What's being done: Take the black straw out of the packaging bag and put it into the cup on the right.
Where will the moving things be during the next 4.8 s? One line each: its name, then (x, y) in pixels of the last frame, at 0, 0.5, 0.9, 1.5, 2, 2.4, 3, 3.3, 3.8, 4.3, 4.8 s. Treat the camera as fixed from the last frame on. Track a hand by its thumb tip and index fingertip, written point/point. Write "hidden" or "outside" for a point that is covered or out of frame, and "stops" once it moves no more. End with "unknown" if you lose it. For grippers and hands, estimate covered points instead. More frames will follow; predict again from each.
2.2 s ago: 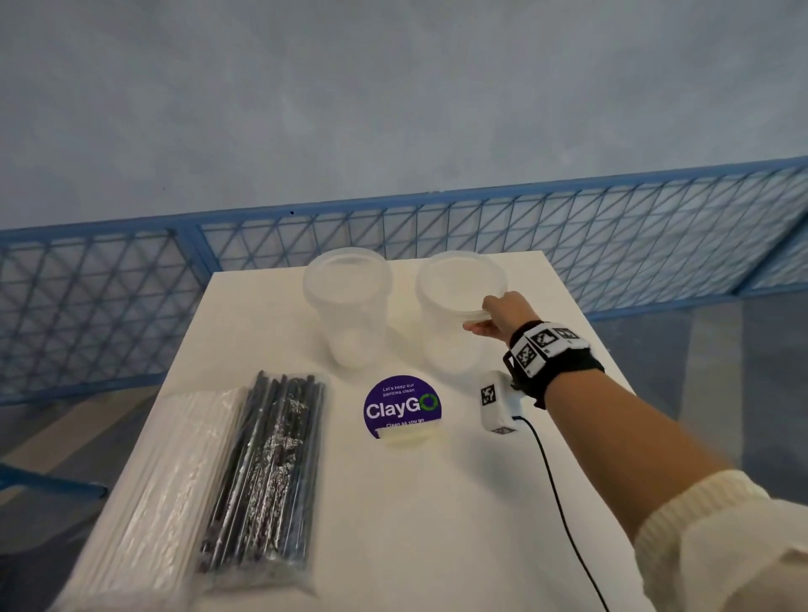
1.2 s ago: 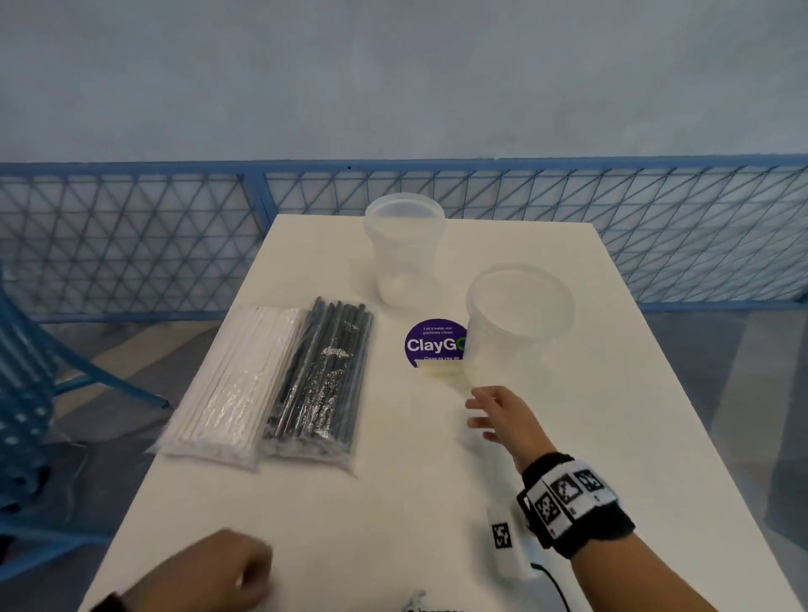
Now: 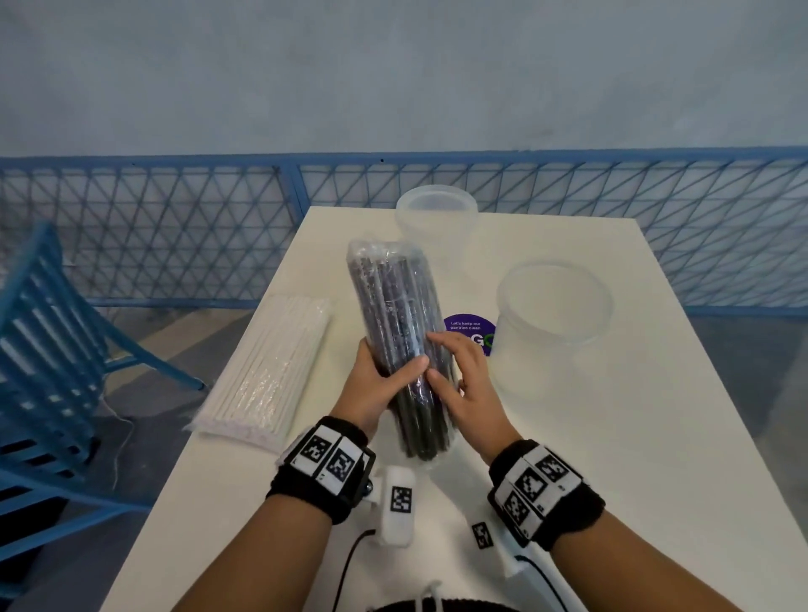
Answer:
clear bag of black straws: (401, 347) (437, 383) (430, 384) (430, 385) (429, 383) (427, 383) (436, 383) (431, 383) (435, 389) (439, 391) (424, 388)
left hand: (430, 363)/(401, 334) (443, 407)/(425, 349) (443, 387)/(412, 335) (440, 380)/(408, 335) (439, 371)/(408, 331) (439, 368)/(406, 331) (440, 364)/(412, 326) (435, 363)/(406, 327) (441, 363)/(414, 323) (442, 363)/(420, 326) (431, 362)/(404, 334)
right hand: (426, 369)/(426, 336) (445, 364)/(484, 306) (471, 335)/(489, 299) (488, 327)/(484, 325) (485, 328)/(498, 322) (474, 332)/(470, 342) (495, 330)/(488, 338) (461, 363)/(477, 336) (441, 329)/(446, 336) (449, 333)/(451, 334) (441, 305)/(449, 278)

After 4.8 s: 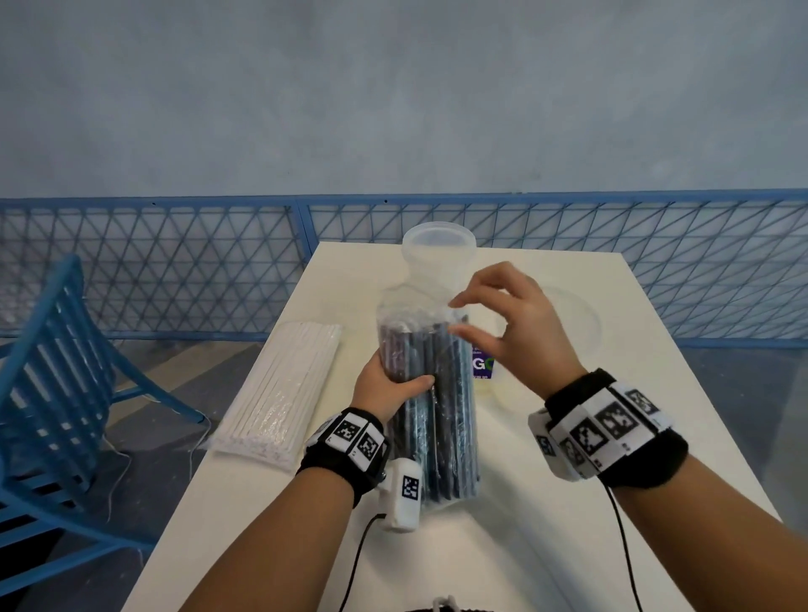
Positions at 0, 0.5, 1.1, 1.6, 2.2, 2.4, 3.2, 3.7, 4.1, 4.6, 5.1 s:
clear bag of black straws: (432, 401) (439, 400) (440, 401) (451, 379) (455, 397) (457, 398) (456, 394) (451, 386) (451, 387) (458, 386) (450, 393)
bunch of wrapped black straws: hidden hidden hidden hidden hidden hidden (477, 308) (490, 304) (484, 295) (485, 277) (473, 308)
left hand: (437, 379)/(412, 354) (439, 394)/(421, 357) (437, 403)/(423, 366) (462, 389)/(438, 336) (469, 403)/(449, 341) (473, 397)/(452, 332) (466, 370)/(412, 305) (476, 375)/(436, 321) (468, 370)/(439, 333) (461, 363)/(446, 348) (464, 369)/(455, 315)
right hand: (448, 320)/(455, 297) (476, 289)/(483, 291) (556, 178)/(567, 180) (475, 327)/(464, 303) (462, 375)/(471, 342) (477, 362)/(474, 359) (482, 302)/(512, 278) (458, 292)/(483, 286) (460, 273)/(495, 258) (464, 273)/(486, 253) (446, 318)/(443, 293)

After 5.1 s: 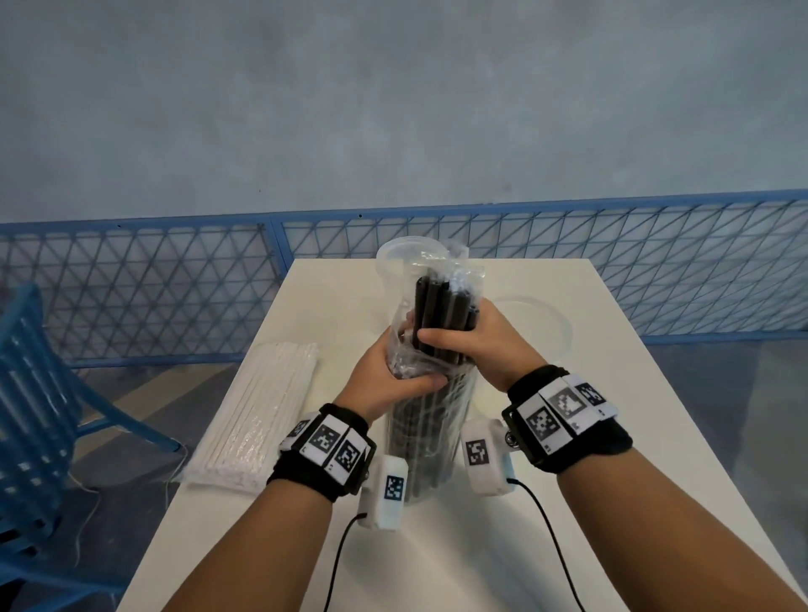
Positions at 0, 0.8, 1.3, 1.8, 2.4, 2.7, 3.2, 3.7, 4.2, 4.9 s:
clear bag of black straws: (427, 409) (428, 409) (420, 404) (420, 398) (435, 392) (440, 395) (432, 395) (431, 399) (432, 404) (430, 406)
bunch of wrapped black straws: (444, 323) (465, 281) (510, 247) (568, 258) (579, 278) (532, 325) (549, 330) stops
left hand: (440, 384)/(428, 330) (441, 373)/(425, 335) (433, 369)/(417, 338) (422, 356)/(407, 335) (434, 343)/(419, 325) (441, 349)/(424, 327) (442, 373)/(416, 337) (440, 376)/(413, 343) (447, 377)/(417, 340) (445, 387)/(416, 342)
right hand: (418, 335)/(415, 309) (427, 301)/(432, 287) (479, 232)/(483, 233) (562, 227)/(565, 230) (546, 271)/(581, 253) (531, 277)/(571, 254) (463, 330)/(468, 326) (455, 338)/(460, 316) (439, 376)/(452, 321) (428, 378)/(440, 333)

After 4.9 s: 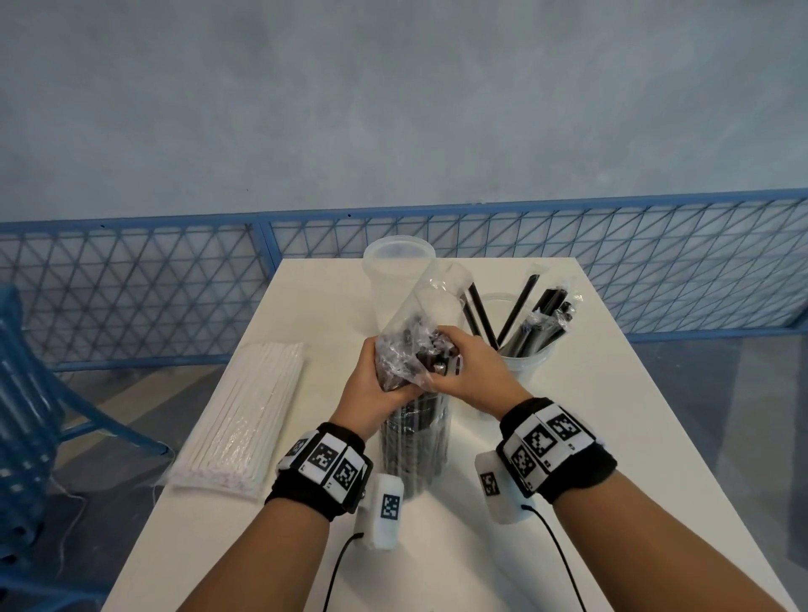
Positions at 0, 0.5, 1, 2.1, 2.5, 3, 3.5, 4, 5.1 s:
clear bag of black straws: (415, 404) (417, 403) (419, 405) (405, 394) (405, 392) (409, 389) (408, 386) (414, 392) (420, 398)
bunch of wrapped black straws: (436, 352) (448, 328) (456, 322) (567, 275) (607, 263) (540, 309) (544, 301) stops
left hand: (430, 385)/(401, 341) (423, 379)/(397, 339) (424, 379)/(401, 340) (409, 366)/(383, 339) (408, 363)/(382, 338) (411, 366)/(387, 337) (411, 367)/(385, 338) (422, 376)/(402, 339) (420, 375)/(404, 345)
right hand: (413, 376)/(425, 331) (416, 325)/(427, 309) (416, 335)/(429, 313) (527, 257)/(530, 258) (551, 250)/(565, 244) (520, 274)/(514, 250) (485, 300)/(498, 277) (422, 358)/(436, 321) (419, 330)/(432, 305)

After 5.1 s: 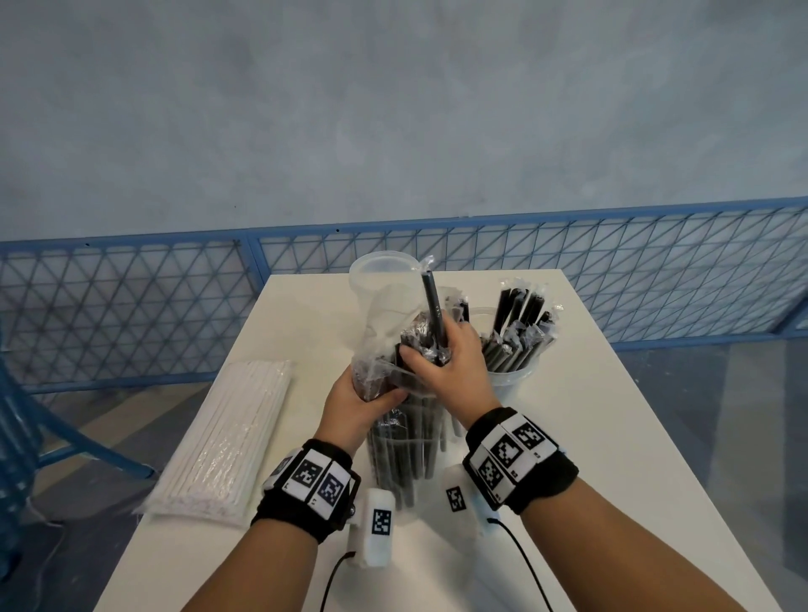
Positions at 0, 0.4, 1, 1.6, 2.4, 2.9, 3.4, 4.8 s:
clear bag of black straws: (404, 416) (411, 418) (407, 426) (395, 405) (389, 401) (381, 393) (382, 388) (380, 374)
bunch of wrapped black straws: (429, 342) (436, 339) (412, 353) (433, 337) (432, 342) (488, 303) (523, 293) (513, 277)
left hand: (404, 393)/(388, 362) (411, 363)/(381, 316) (379, 302)/(363, 266) (410, 405)/(359, 320) (410, 402)/(394, 375) (403, 404)/(386, 383) (399, 394)/(383, 378) (393, 386)/(374, 371)
right hand: (401, 348)/(415, 322) (409, 336)/(421, 313) (387, 357)/(394, 335) (410, 321)/(421, 301) (407, 333)/(420, 312) (499, 250)/(520, 248) (515, 261)/(529, 260) (483, 267)/(497, 258)

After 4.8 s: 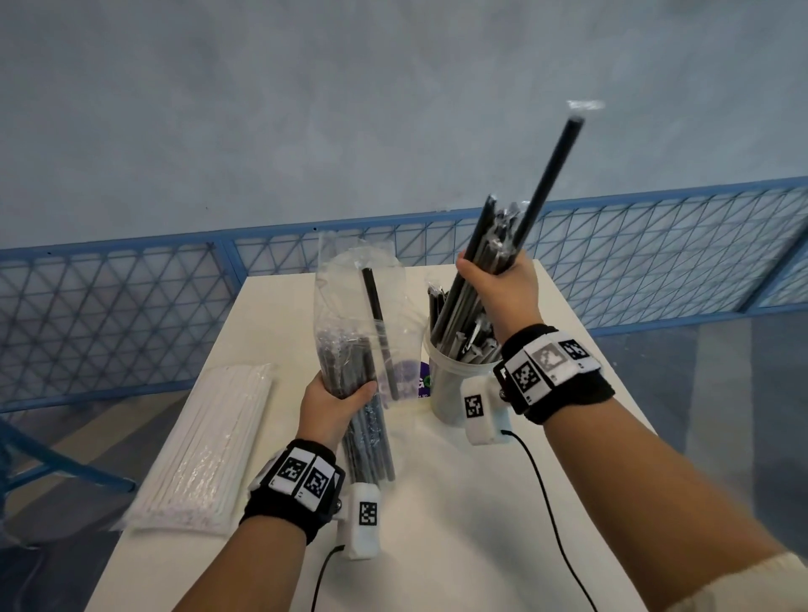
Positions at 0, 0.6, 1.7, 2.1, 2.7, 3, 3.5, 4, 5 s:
clear bag of black straws: (361, 372) (359, 374) (363, 376) (357, 379) (365, 404) (371, 423) (379, 431) (385, 429) (406, 405)
bunch of wrapped black straws: (486, 269) (477, 305) (461, 313) (449, 318) stops
left hand: (375, 383)/(356, 369) (375, 382)/(357, 369) (380, 388)/(361, 373) (377, 391)/(359, 374) (388, 415)/(371, 391) (393, 442)/(391, 394) (397, 391)/(407, 380) (358, 362)/(384, 379) (354, 339)/(356, 326)
right hand: (458, 260)/(472, 251) (489, 261)/(473, 267) (455, 303)/(463, 303) (448, 292)/(456, 275) (373, 397)/(379, 354) (362, 418)/(361, 384) (367, 405)/(369, 369) (371, 387)/(376, 348) (402, 342)/(407, 319)

